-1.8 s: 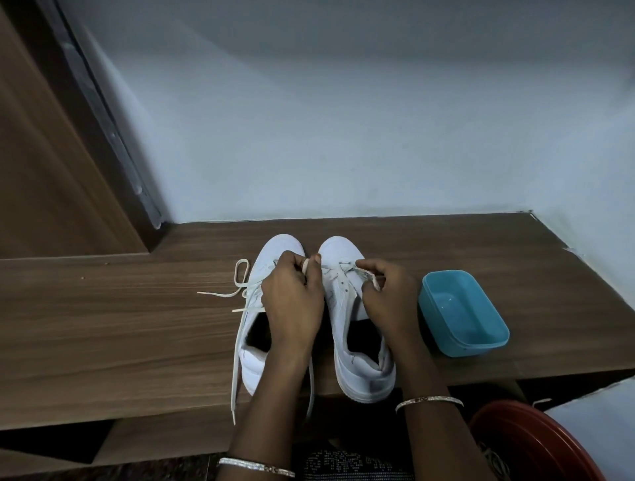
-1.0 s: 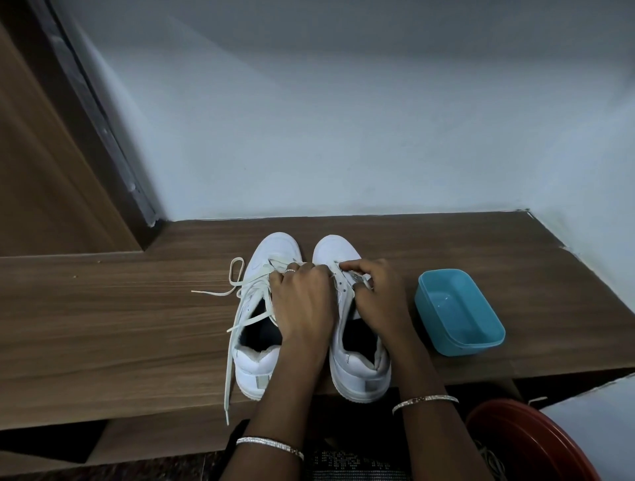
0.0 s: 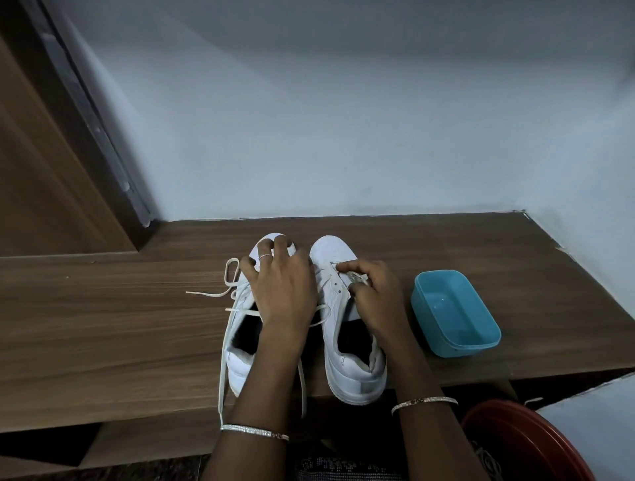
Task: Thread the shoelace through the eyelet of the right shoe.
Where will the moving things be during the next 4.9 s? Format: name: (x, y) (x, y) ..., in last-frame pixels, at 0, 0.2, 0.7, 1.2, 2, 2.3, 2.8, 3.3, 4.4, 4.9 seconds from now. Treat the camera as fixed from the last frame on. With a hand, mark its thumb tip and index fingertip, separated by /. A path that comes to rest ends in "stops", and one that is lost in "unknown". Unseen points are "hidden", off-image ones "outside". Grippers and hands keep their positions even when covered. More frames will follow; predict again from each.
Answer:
white shoelace: (329, 275) (329, 270) (319, 284) (344, 254) (318, 272) (329, 267) (329, 267) (351, 259) (334, 266) (339, 267)
left hand: (302, 269)/(302, 270) (331, 239)/(316, 266) (339, 240)/(345, 238) (345, 264)/(334, 281) (282, 226)/(294, 220) (246, 237)/(263, 236) (255, 247)/(215, 239) (354, 245)/(357, 248) (328, 248)/(328, 252) (332, 255)/(336, 253)
right hand: (356, 285)/(336, 265) (348, 271)/(339, 263) (322, 263)/(317, 263) (391, 239)/(386, 237) (336, 255)/(331, 267) (394, 235)/(386, 250) (367, 248)/(359, 245) (340, 269)/(330, 274) (350, 287)/(344, 260) (356, 269)/(353, 270)

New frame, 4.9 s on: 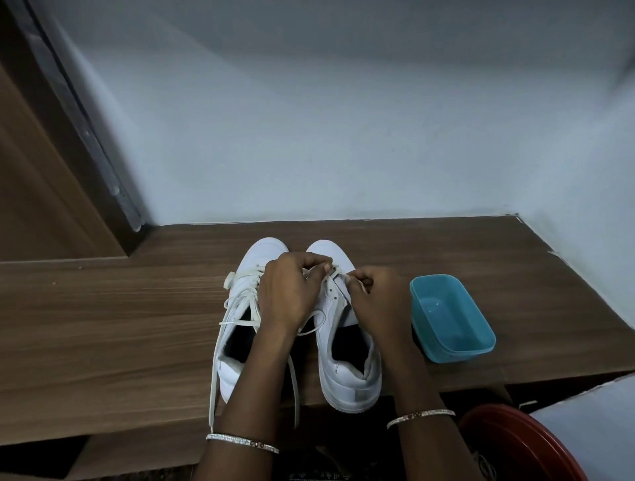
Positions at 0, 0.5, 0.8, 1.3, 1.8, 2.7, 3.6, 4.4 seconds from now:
left hand: (326, 261)/(330, 258) (338, 272)/(338, 268) (341, 274)/(339, 271) (347, 278)/(338, 264) (282, 256)/(290, 243) (285, 251)/(299, 236) (292, 255)/(302, 245) (305, 271)/(307, 269)
right hand: (350, 274)/(347, 275) (353, 279)/(347, 279) (352, 280)/(346, 281) (349, 279)/(347, 278) (422, 248)/(414, 247) (419, 265)/(415, 259) (415, 275)/(413, 267) (396, 272)/(393, 269)

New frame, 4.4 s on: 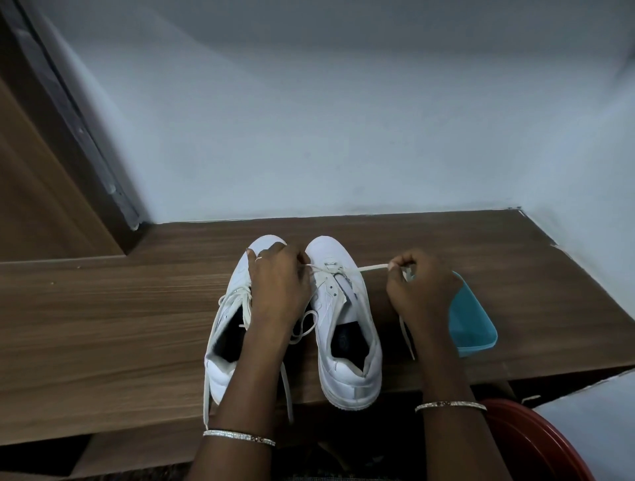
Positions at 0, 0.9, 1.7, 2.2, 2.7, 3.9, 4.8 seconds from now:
left hand: (304, 268)/(305, 265) (324, 266)/(329, 265) (311, 275)/(310, 263) (321, 279)/(322, 263) (312, 266)/(304, 277) (308, 267)/(302, 286) (322, 275)/(312, 294)
right hand: (395, 267)/(393, 265) (369, 273)/(364, 275) (383, 266)/(379, 264) (352, 276)/(344, 263) (353, 271)/(347, 273) (345, 277)/(347, 262) (350, 278)/(354, 282)

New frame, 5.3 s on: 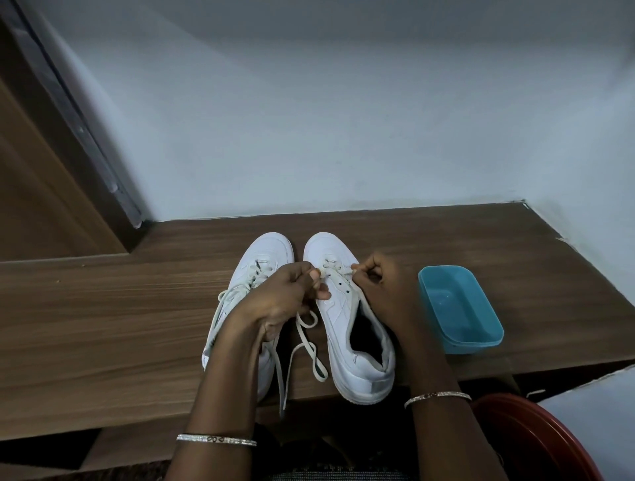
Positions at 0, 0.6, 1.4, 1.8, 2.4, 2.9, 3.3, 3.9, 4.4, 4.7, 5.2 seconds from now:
white shoelace: (336, 271) (339, 269) (340, 270) (340, 268) (318, 269) (355, 267) (357, 265) (346, 268) (340, 261) (337, 268) (336, 269)
left hand: (316, 268)/(318, 284) (317, 275)/(317, 288) (312, 250)/(313, 258) (326, 252)/(327, 256) (320, 243)/(321, 234) (284, 250)/(291, 246) (273, 255)/(281, 245) (341, 257)/(339, 253) (347, 261)/(348, 252) (338, 261)/(346, 254) (325, 257)/(321, 263)
right hand: (356, 273)/(359, 275) (372, 262)/(372, 267) (367, 267)/(370, 267) (368, 269)/(362, 258) (314, 277)/(310, 276) (421, 223)/(406, 235) (415, 228)/(400, 219) (359, 258)/(357, 263) (344, 261)/(348, 255) (339, 263)/(336, 255) (350, 286)/(351, 271)

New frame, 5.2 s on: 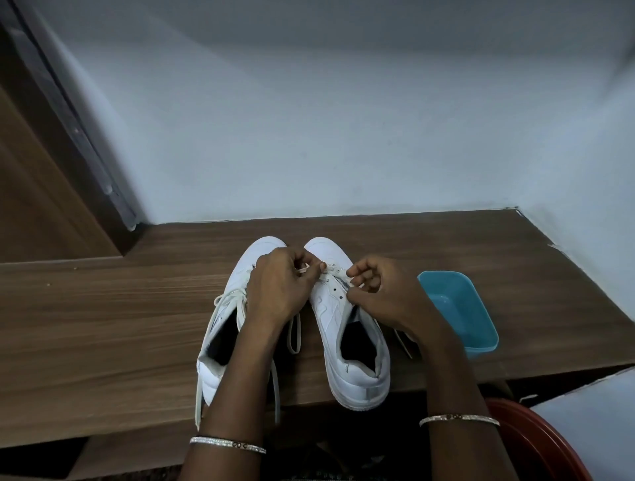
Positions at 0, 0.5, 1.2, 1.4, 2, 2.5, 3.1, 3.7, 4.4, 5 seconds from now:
left hand: (323, 262)/(318, 268) (308, 264)/(315, 266) (313, 273)/(321, 262) (311, 275)/(320, 262) (314, 271)/(317, 265) (316, 269)/(322, 264) (323, 269)/(327, 267) stops
right hand: (347, 292)/(348, 276) (344, 279)/(348, 286) (348, 277)/(340, 269) (342, 275)/(337, 269) (352, 280)/(351, 282) (347, 269)/(337, 266) (337, 276)/(332, 277) (343, 275)/(336, 268) (349, 284)/(345, 278) (341, 273)/(333, 271)

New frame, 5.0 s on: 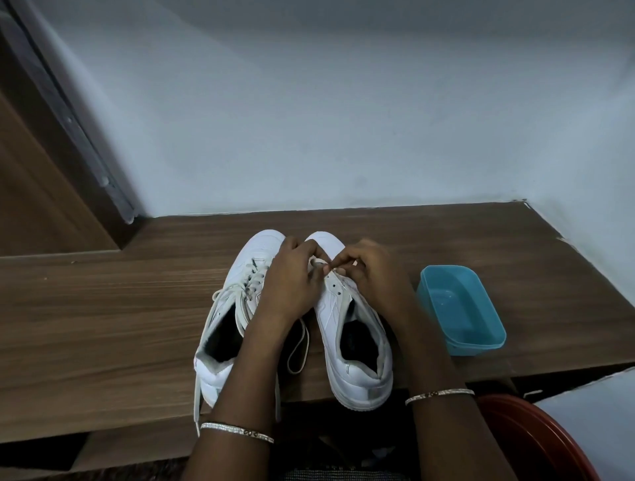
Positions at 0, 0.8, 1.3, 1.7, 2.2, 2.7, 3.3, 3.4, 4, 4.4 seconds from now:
left hand: (326, 265)/(325, 260) (297, 256)/(317, 253) (323, 267)/(324, 259) (315, 268)/(319, 260) (323, 266)/(326, 262) (318, 269)/(327, 266) (323, 267)/(328, 268) (317, 270)/(325, 268) (327, 264)/(325, 262) (309, 252)/(314, 266)
right hand: (342, 267)/(334, 266) (367, 252)/(361, 250) (368, 253)/(357, 254) (351, 253)/(354, 245) (369, 251)/(366, 251) (368, 253)/(359, 248) (345, 269)/(354, 259) (344, 276)/(350, 268) (334, 270)/(345, 270) (353, 269)/(352, 263)

